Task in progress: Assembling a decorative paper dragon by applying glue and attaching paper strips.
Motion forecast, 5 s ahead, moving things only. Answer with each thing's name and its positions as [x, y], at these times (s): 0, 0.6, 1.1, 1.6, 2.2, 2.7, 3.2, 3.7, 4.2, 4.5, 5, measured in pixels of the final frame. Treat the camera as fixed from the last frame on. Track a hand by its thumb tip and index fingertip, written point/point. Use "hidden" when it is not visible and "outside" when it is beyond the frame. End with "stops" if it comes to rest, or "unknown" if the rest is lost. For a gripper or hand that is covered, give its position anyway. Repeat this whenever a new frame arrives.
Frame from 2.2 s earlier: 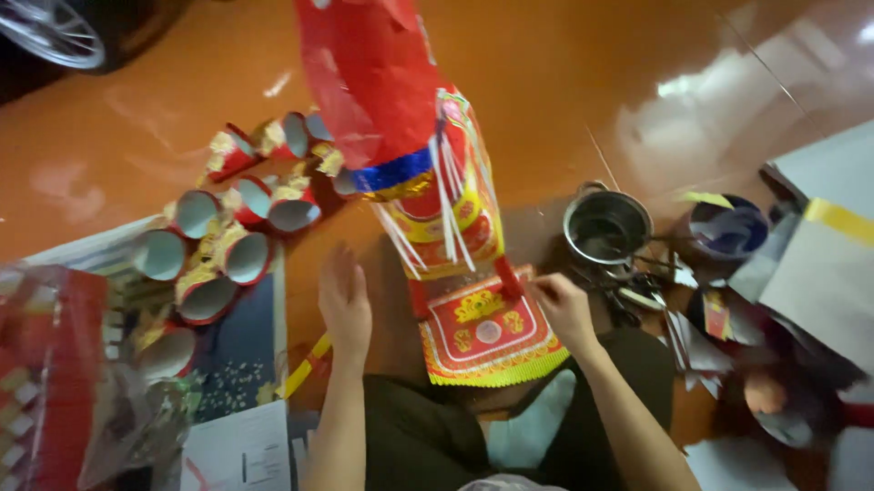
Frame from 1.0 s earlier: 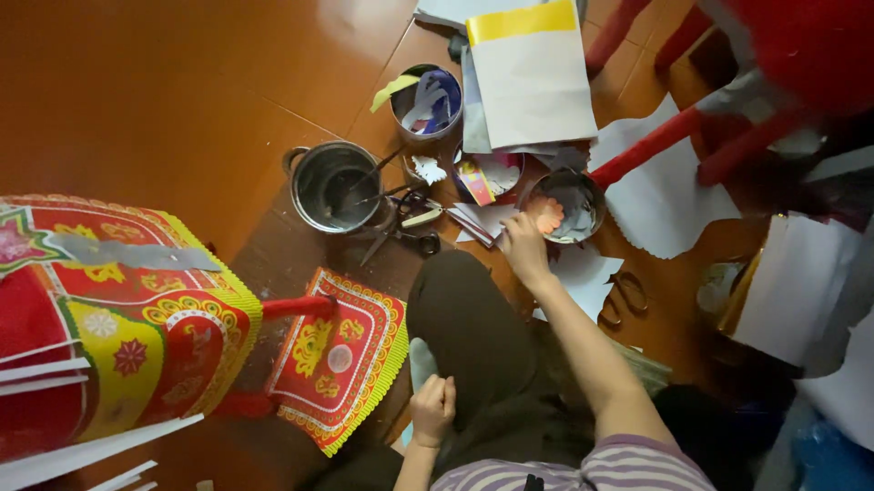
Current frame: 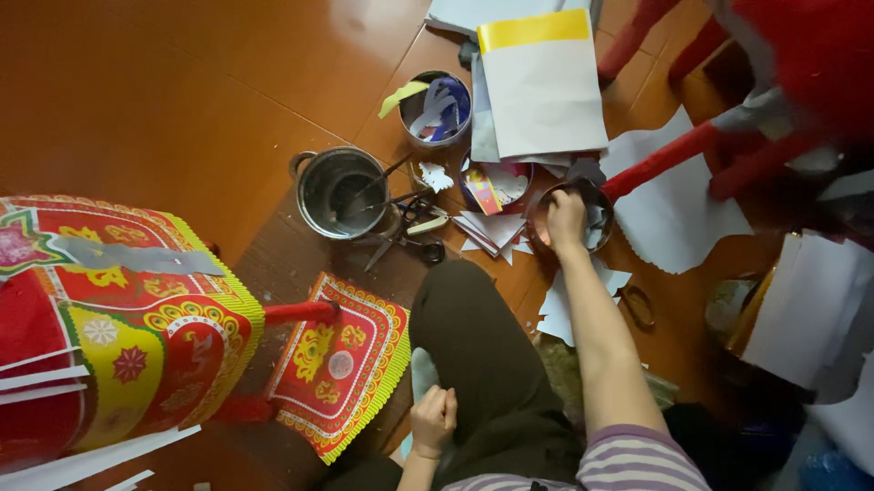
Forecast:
small yellow paper flower: hidden hidden hidden hidden hidden hidden hidden hidden hidden [368, 430] [391, 440]
left hand: [452, 390]/[445, 410] [450, 389]/[443, 412] [451, 389]/[444, 411] [451, 389]/[444, 411] [451, 389]/[444, 412] [451, 389]/[442, 413] [455, 395]/[449, 414] [453, 376]/[447, 390] [369, 401]/[379, 393] [381, 415]/[382, 405] [387, 439]/[389, 432]
right hand: [554, 201]/[551, 194] [556, 209]/[555, 206] [522, 224]/[519, 223] [558, 216]/[556, 217] [551, 206]/[548, 202] [556, 209]/[550, 202] [550, 214]/[553, 215] [483, 271]/[488, 274] [344, 455]/[359, 449] [365, 457]/[356, 450] [332, 282]/[326, 278]

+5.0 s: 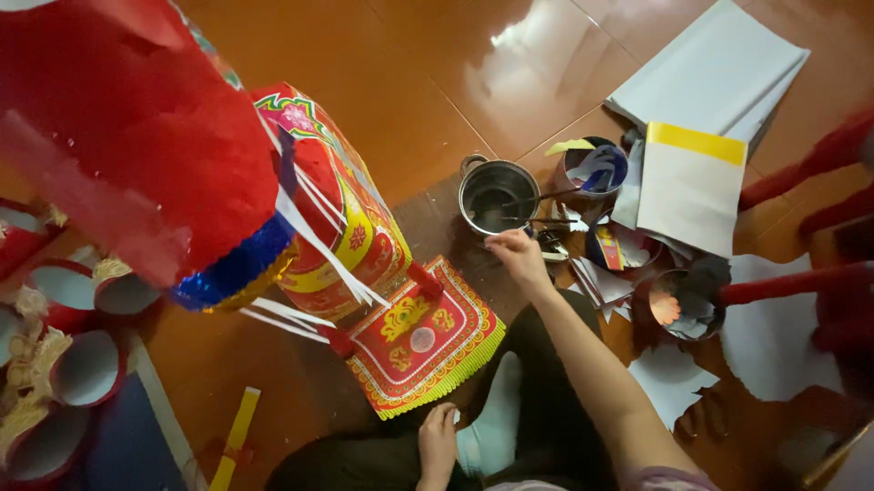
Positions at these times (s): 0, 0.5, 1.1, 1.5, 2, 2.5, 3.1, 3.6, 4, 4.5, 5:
small yellow paper flower: [489, 240] [480, 201] [469, 202] [476, 210] [449, 264] [425, 307] [441, 304] [436, 322] [433, 278] [309, 203] hidden
small yellow paper flower: [455, 415] [458, 402] [453, 399] [450, 397] [424, 306] [420, 304] [426, 308] [426, 330] [257, 363] [163, 270] hidden
left hand: [452, 411]/[455, 407] [454, 398]/[457, 391] [447, 395]/[451, 388] [445, 397]/[447, 385] [430, 312]/[422, 297] [428, 306]/[424, 295] [425, 314]/[421, 299] [438, 331]/[431, 314] [251, 381]/[266, 392] [159, 293]/[134, 278] [187, 288]/[157, 269]
right hand: [490, 247]/[487, 242] [484, 200]/[481, 198] [471, 204]/[466, 205] [474, 212]/[474, 214] [457, 265]/[453, 256] [440, 311]/[426, 311] [456, 308]/[445, 306] [448, 330]/[433, 328] [464, 272]/[442, 275] [335, 201]/[309, 194] [326, 215]/[300, 210]

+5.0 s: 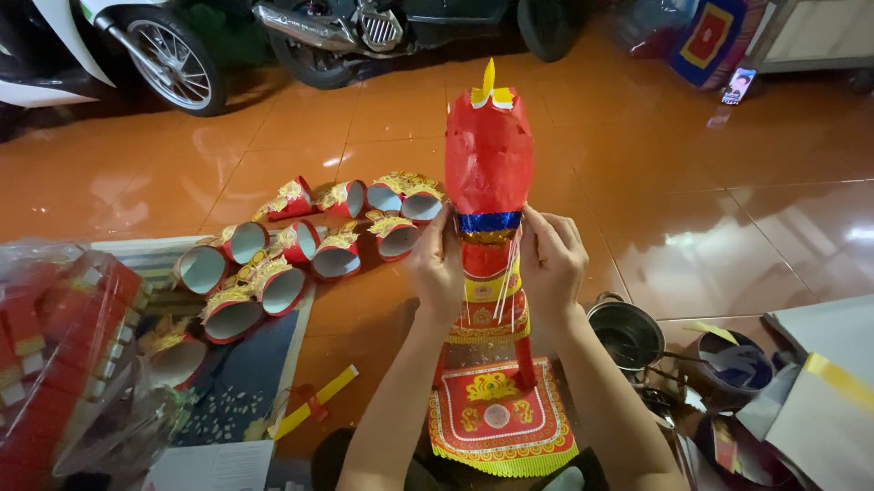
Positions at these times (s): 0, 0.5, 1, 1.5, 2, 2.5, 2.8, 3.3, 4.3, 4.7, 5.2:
white fringed paper cutout: [689, 397] [689, 397] [689, 397] [689, 397] [689, 397] [689, 397] [689, 397] [689, 397] [688, 394] [694, 396] [674, 367]
left hand: [451, 222]/[451, 205] [453, 237]/[455, 208] [445, 239]/[451, 209] [445, 237]/[454, 212] [437, 244]/[440, 217] [483, 282]/[450, 236] [447, 269]/[409, 236] [465, 339]/[462, 326] outside outside [559, 478]/[542, 486]
right hand: [529, 221]/[523, 209] [528, 217]/[526, 207] [523, 215]/[524, 206] [518, 225]/[525, 213] [537, 225]/[534, 213] [510, 266]/[519, 234] [494, 291]/[511, 250] [540, 377]/[542, 366] [673, 397]/[669, 392] [670, 402]/[672, 378] [681, 395]/[687, 379]

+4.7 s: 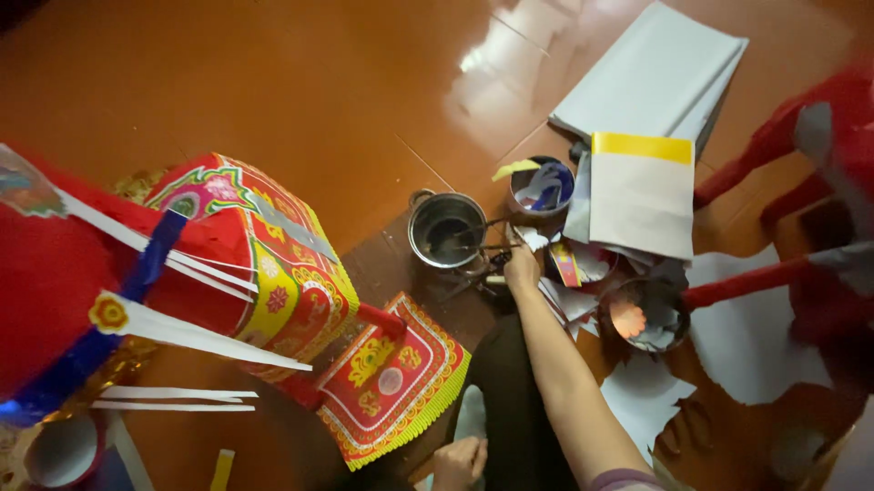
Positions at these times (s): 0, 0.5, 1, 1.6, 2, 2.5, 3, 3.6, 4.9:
white fringed paper cutout: [530, 239] [489, 265] [215, 474] outside outside outside outside outside outside
left hand: [485, 441]/[474, 457] [460, 421]/[451, 439] [213, 473]/[221, 441] outside outside outside outside outside outside
right hand: [515, 262]/[508, 237] [509, 287]/[506, 268] [302, 433]/[283, 419] outside outside outside outside outside [201, 290]/[202, 206]

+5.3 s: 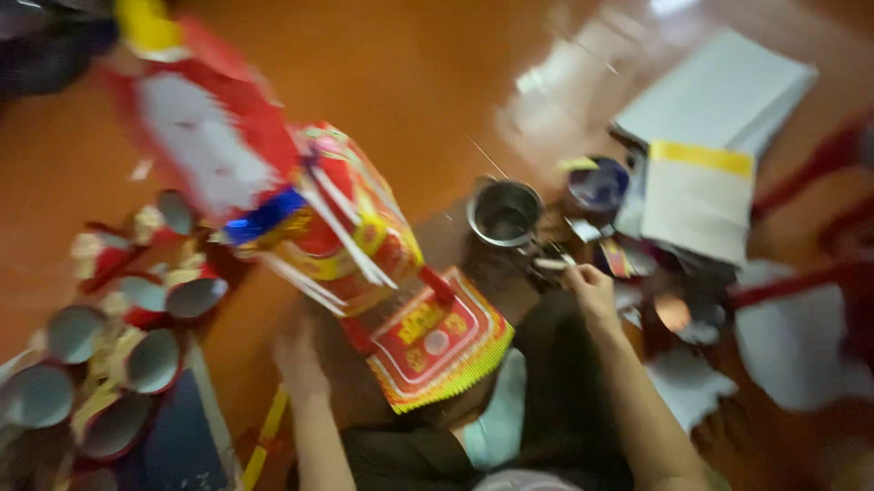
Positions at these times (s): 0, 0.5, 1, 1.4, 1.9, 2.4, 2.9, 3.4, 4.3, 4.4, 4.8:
left hand: [308, 326]/[300, 316] [530, 401]/[521, 420] [526, 403]/[513, 419] stops
right hand: [563, 266]/[565, 277] [642, 330]/[625, 342] [619, 315]/[619, 328] [631, 292]/[624, 276] [645, 270]/[643, 266] [650, 259]/[648, 260] [648, 260]/[648, 259] [642, 259]/[647, 258] [638, 252]/[641, 255] [645, 254]/[645, 255] [663, 257]/[658, 254]

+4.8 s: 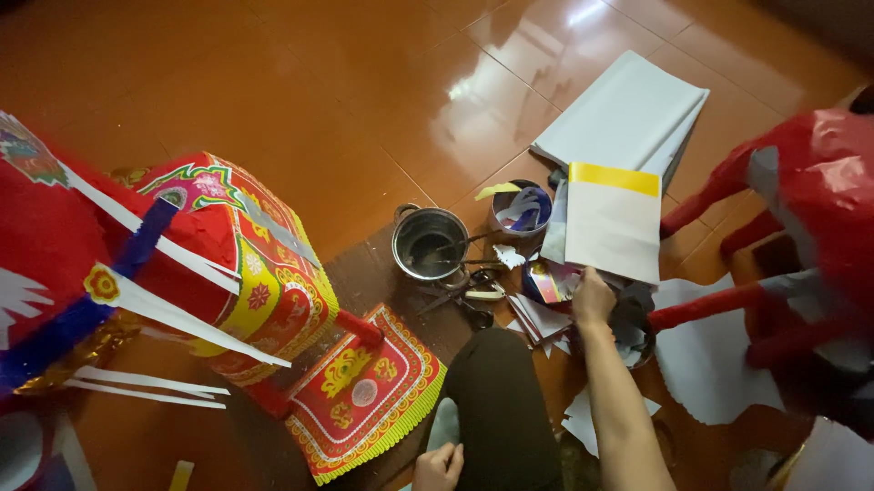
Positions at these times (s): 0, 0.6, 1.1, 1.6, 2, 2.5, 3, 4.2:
black and white paper eye: hidden [377, 406] [324, 433] [309, 446] [262, 463] outside outside [330, 469]
black and white paper eye: hidden hidden hidden [312, 434] [295, 415] [304, 380] [140, 294] hidden
left hand: [462, 446]/[448, 464] [394, 404]/[400, 400] [335, 424]/[337, 425] [317, 439]/[320, 436] [256, 465]/[251, 437] outside outside [333, 464]/[321, 454]
right hand: [587, 285]/[581, 282] [386, 421]/[384, 422] [334, 481]/[324, 466] [316, 447]/[310, 429] [296, 422]/[293, 411] [308, 379]/[307, 383] [137, 299]/[140, 293] [420, 298]/[421, 299]

